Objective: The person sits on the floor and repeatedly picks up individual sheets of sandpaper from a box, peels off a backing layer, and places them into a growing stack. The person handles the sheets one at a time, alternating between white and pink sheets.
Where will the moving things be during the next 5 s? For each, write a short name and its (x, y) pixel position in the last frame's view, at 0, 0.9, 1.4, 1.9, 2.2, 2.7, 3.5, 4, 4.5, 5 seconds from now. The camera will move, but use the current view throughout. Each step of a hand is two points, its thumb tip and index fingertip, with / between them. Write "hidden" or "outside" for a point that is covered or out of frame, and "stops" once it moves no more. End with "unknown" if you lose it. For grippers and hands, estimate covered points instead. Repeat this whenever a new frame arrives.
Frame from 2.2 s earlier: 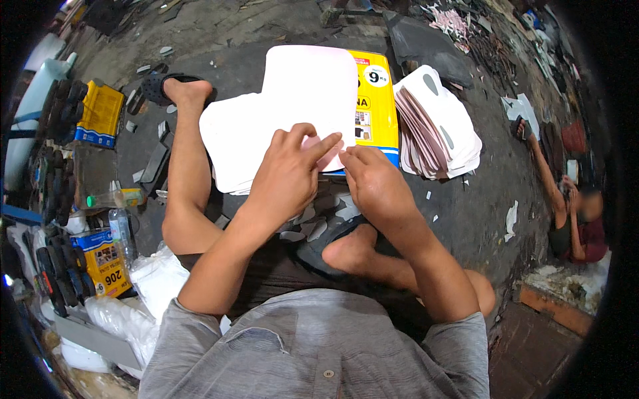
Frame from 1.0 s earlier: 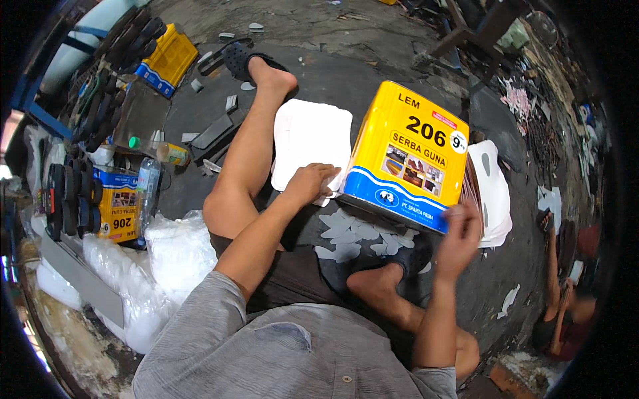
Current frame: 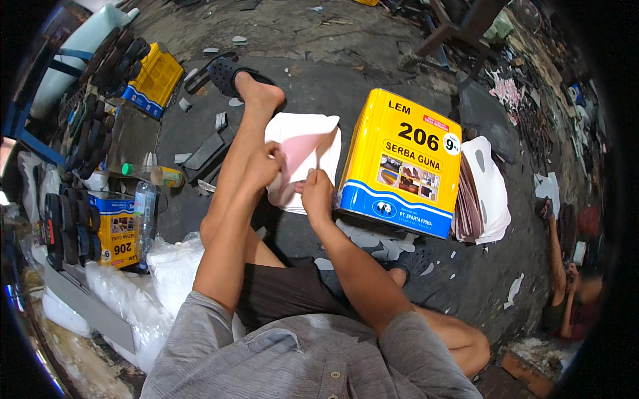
pink and white sheet: (303, 155) (398, 91) (398, 159) (404, 152) (402, 153) (402, 153) (405, 145) (405, 142) (406, 135) (403, 142)
small gray oval patch: hidden hidden hidden hidden (365, 247) (365, 242) hidden hidden (418, 186) hidden
left hand: (280, 146)/(282, 145) (355, 91)/(322, 5) (352, 218)/(345, 211) (344, 250)/(338, 239) (362, 246)/(361, 237) (358, 248)/(359, 237) (413, 211)/(408, 203) stops
right hand: (308, 170)/(308, 178) (480, 116)/(432, 96) (428, 180)/(443, 166) (424, 208)/(433, 184) (389, 252)/(394, 229) (389, 259)/(393, 243) (433, 204)/(432, 192) (443, 191)/(438, 182) (447, 187)/(443, 177) (439, 195)/(435, 186)

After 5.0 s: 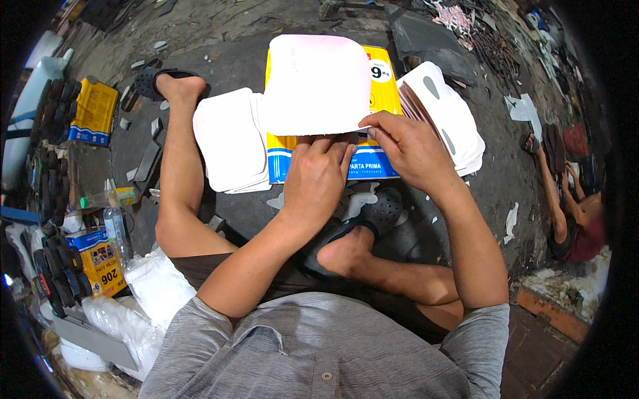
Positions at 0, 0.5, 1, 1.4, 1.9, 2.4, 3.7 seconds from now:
pink and white sheet: (318, 86) (317, 96) (318, 91) (429, 66) (335, 113) (331, 111) (304, 85)
left hand: (352, 153)/(344, 145) (350, 180)/(344, 161) (327, 127)/(342, 107) (311, 214)/(316, 210) (298, 216)/(299, 203) (310, 211)/(306, 203) (340, 153)/(333, 147)
right hand: (374, 132)/(367, 123) (365, 154)/(358, 141) (361, 160)/(354, 147) (528, 92)/(528, 53) (359, 80)/(363, 51) (383, 171)/(369, 138) (356, 131)/(355, 122)

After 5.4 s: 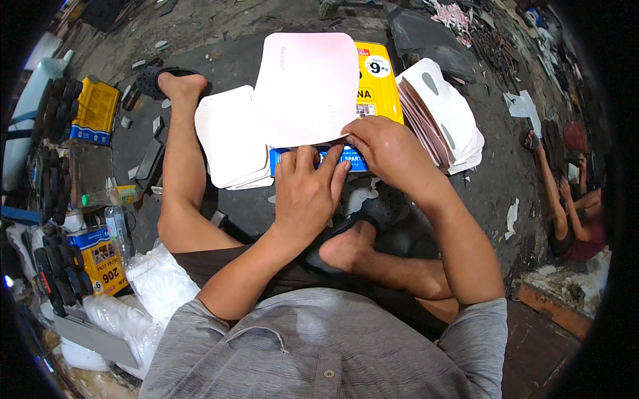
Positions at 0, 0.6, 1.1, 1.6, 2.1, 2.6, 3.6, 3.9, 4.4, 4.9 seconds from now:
pink and white sheet: (307, 90) (310, 87) (318, 73) (446, 103) (451, 104) stops
pink and white sheet: (230, 136) (230, 136) (230, 136) (230, 136) (189, 104) (272, 22) (325, 91) (324, 85) (324, 82) (325, 78)
small gray oval patch: hidden hidden hidden hidden hidden hidden (324, 210) (357, 163) (356, 148) (356, 134)
left hand: (345, 167)/(337, 149) (324, 152)/(325, 136) (268, 89)/(286, 63) (272, 152)/(256, 139) (183, 120)/(189, 114) (194, 69)/(176, 36) (313, 212)/(318, 204) (345, 181)/(348, 172) (347, 150)/(345, 140) (354, 145)/(351, 134)
right hand: (354, 140)/(350, 135) (349, 152)/(342, 137) (376, 125)/(368, 109) (470, 130)/(479, 128) (248, 193)/(250, 170) (359, 25)/(347, 11) (369, 151)/(365, 129) (373, 131)/(375, 121) (374, 144)/(366, 120) (377, 127)/(374, 117)

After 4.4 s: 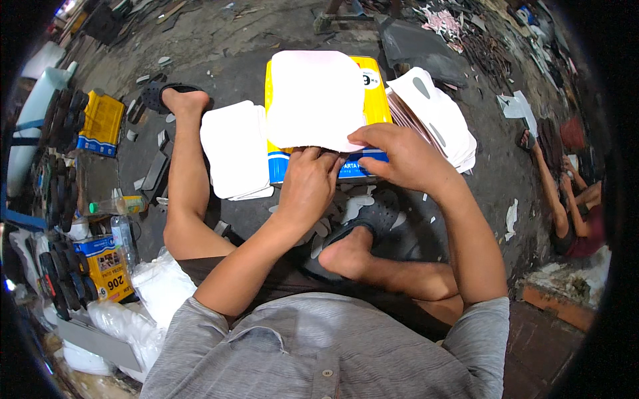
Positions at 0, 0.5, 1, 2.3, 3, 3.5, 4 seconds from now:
pink and white sheet: (316, 101) (317, 96) (317, 89) (318, 102) (398, 99) (331, 121) (297, 44)
small gray oval patch: (348, 161) (347, 148) (347, 136) hidden hidden hidden hidden
small gray oval patch: hidden hidden hidden hidden hidden (316, 207) (329, 144)
left hand: (340, 164)/(338, 155) (346, 159)/(344, 149) (347, 157)/(346, 146) (324, 149)/(347, 128) (319, 217)/(329, 205) (305, 216)/(308, 206) (335, 163)/(329, 152)
right hand: (365, 157)/(356, 135) (367, 140)/(364, 131) (370, 127)/(368, 121) (359, 166)/(354, 153) outside/(425, 6) (368, 184)/(355, 152) (363, 109)/(348, 88)

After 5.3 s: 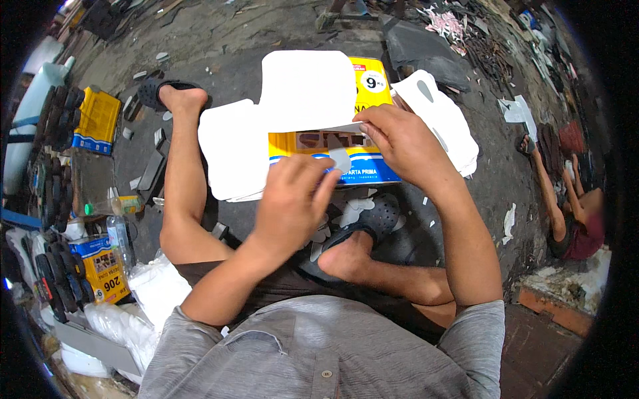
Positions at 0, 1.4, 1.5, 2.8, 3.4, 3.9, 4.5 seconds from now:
pink and white sheet: (308, 91) (307, 94) (308, 89) (306, 106) (308, 98) (308, 108) (310, 104)
small gray oval patch: (339, 158) (335, 145) (335, 140) hidden hidden hidden hidden
left hand: (333, 172)/(325, 155) (339, 161)/(334, 154) (339, 159)/(334, 152) (339, 182)/(335, 165) (340, 182)/(337, 163) (337, 190)/(337, 171) (300, 120)/(315, 101)
right hand: (368, 128)/(362, 120) (363, 135)/(361, 124) (367, 129)/(364, 118) (354, 155)/(352, 146) (359, 142)/(359, 138) (354, 170)/(348, 158) (360, 162)/(354, 149)

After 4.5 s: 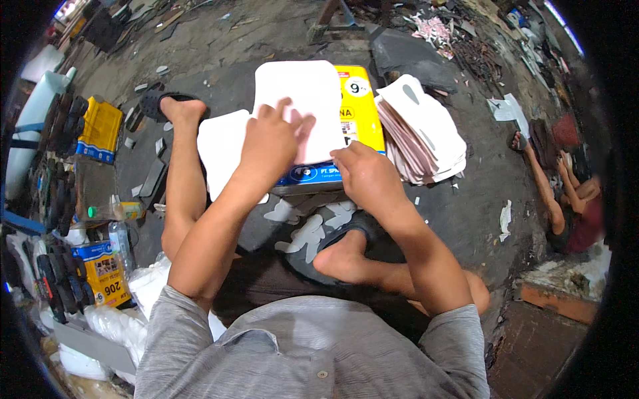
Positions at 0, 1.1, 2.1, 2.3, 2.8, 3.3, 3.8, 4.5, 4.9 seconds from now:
pink and white sheet: (298, 110) (424, 119) stops
pink and white sheet: (223, 150) (228, 154) (198, 161) (196, 172) (129, 118) (223, 157) stops
pink and white sheet: hidden hidden hidden (262, 140) (364, 96) (307, 114) (309, 115) (306, 102) (306, 114)
small gray oval patch: hidden hidden hidden hidden hidden hidden hidden (315, 171) (194, 167)
left hand: (290, 125)/(303, 107) (245, 171)/(244, 171) (170, 149)/(175, 137) (140, 147)/(145, 137) (159, 116)/(162, 107) (292, 224)/(293, 219) (321, 216)/(321, 208) (312, 182)/(310, 173) (204, 177)/(207, 170)
right hand: (346, 161)/(341, 149) (257, 228)/(254, 214) (208, 195)/(228, 130) (274, 141)/(271, 128) (409, 93)/(399, 86) (312, 172)/(307, 143) (352, 166)/(354, 151) (351, 142)/(356, 136) (292, 187)/(294, 167)

